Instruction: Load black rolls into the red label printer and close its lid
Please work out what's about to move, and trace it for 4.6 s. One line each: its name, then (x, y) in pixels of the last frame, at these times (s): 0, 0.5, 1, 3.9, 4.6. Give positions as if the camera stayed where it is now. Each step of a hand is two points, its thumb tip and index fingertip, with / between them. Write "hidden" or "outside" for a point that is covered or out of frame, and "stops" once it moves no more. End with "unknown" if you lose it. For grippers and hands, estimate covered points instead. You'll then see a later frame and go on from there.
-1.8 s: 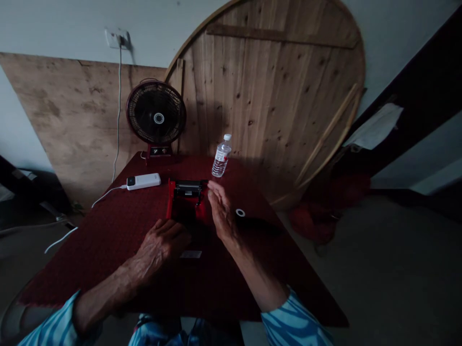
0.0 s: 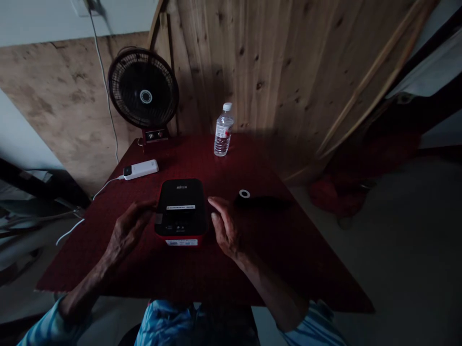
black roll with white core: (244, 199) (244, 199) (244, 199) (246, 201) (207, 284)
left hand: (153, 212)/(158, 205) (158, 211)/(161, 196) (160, 213)/(163, 197) (168, 345)/(180, 334) (167, 256)/(176, 249)
right hand: (214, 215)/(205, 199) (214, 215)/(204, 200) (214, 216)/(205, 199) (243, 198)/(239, 194) (216, 292)/(201, 278)

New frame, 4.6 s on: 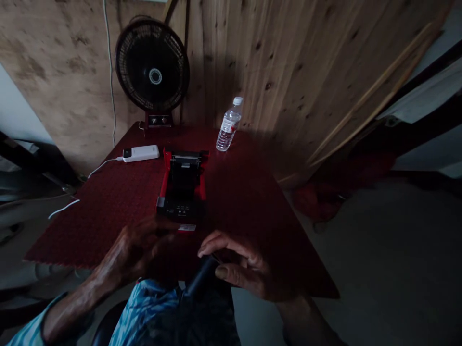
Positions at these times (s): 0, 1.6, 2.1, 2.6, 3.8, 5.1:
black roll with white core: (210, 263) (237, 232) (233, 230) (218, 236) (186, 243) (182, 177)
black roll with white core: (183, 184) (139, 167) (137, 179) stops
left hand: (169, 237)/(177, 232) (135, 169)/(133, 159) (137, 180)/(134, 173) unknown
right hand: (219, 270)/(204, 258) (249, 223)/(239, 216) (245, 221)/(236, 214) (238, 234)/(231, 220) (200, 250)/(197, 258) (244, 222)/(235, 222)

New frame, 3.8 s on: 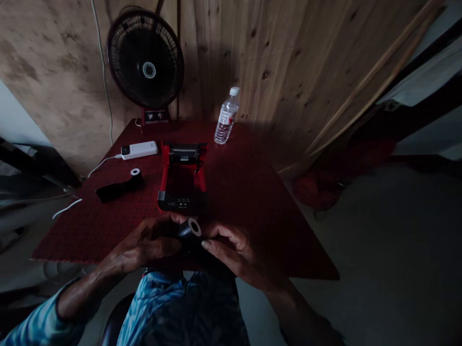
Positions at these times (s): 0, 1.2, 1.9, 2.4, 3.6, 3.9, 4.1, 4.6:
black roll with white core: (188, 233) (174, 170) (173, 176) (177, 181) (178, 185) hidden hidden hidden
left hand: (182, 243)/(192, 228) (182, 172)/(179, 161) (175, 178)/(175, 164) (168, 180)/(171, 170) (169, 178)/(180, 182) (171, 183)/(185, 177) (182, 188)/(182, 189) (173, 222)/(185, 217)
right hand: (202, 239)/(200, 247) (244, 211)/(236, 212) (245, 213)/(237, 214) (245, 212)/(236, 214) stops

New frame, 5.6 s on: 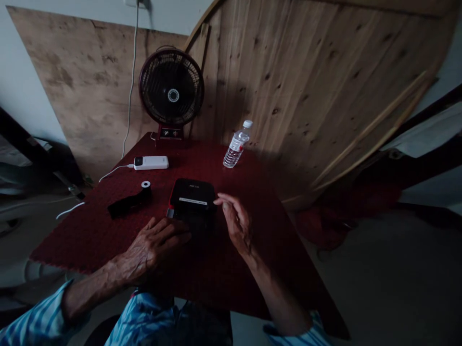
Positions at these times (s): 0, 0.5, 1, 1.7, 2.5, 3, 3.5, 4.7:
left hand: (179, 247)/(192, 239) (175, 227)/(177, 202) (166, 212)/(172, 200) (172, 212)/(178, 189) (171, 209)/(175, 191) (167, 202)/(170, 201) (183, 200)/(192, 196) (184, 205)/(193, 200)
right hand: (227, 202)/(217, 198) (224, 217)/(216, 205) (222, 222)/(215, 208) (223, 214)/(220, 205) (219, 212)/(212, 205) stops

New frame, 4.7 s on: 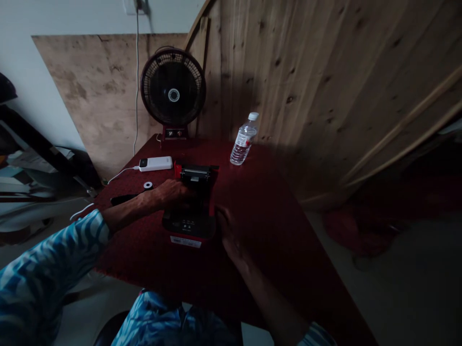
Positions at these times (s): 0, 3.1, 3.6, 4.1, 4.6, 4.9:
black roll with white core: (192, 200) (261, 204) stops
black roll with white core: (148, 187) (154, 228) (152, 238) (156, 246) (164, 239) (175, 232)
left hand: (186, 205)/(195, 199) (149, 219)/(162, 215) (150, 214)/(174, 217) (157, 227)/(180, 225) (154, 244)/(175, 222) (170, 243)/(186, 223)
right hand: (220, 210)/(212, 205) (274, 218)/(273, 213) (274, 220)/(274, 214) unknown

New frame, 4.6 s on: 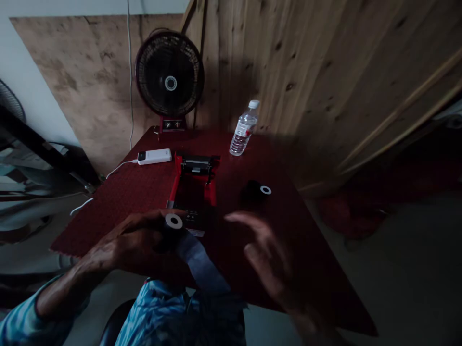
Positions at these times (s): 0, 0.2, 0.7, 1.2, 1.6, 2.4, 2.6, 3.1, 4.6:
black roll with white core: (169, 231) (180, 223) (195, 192) (193, 192) (193, 192) hidden hidden hidden hidden
left hand: (159, 236)/(178, 214) (176, 235)/(191, 215) (189, 194)/(203, 187) (199, 195)/(201, 201) (193, 200)/(199, 196) (195, 198)/(196, 202) (190, 221)/(196, 222) (184, 235)/(198, 224) (179, 224)/(179, 197)
right hand: (247, 237)/(234, 217) (200, 265)/(192, 243) (234, 243)/(222, 242) (256, 235)/(245, 233) (254, 238)/(244, 235) (252, 240)/(242, 236) (251, 238)/(243, 235) (232, 230)/(221, 225) (223, 214)/(212, 202)

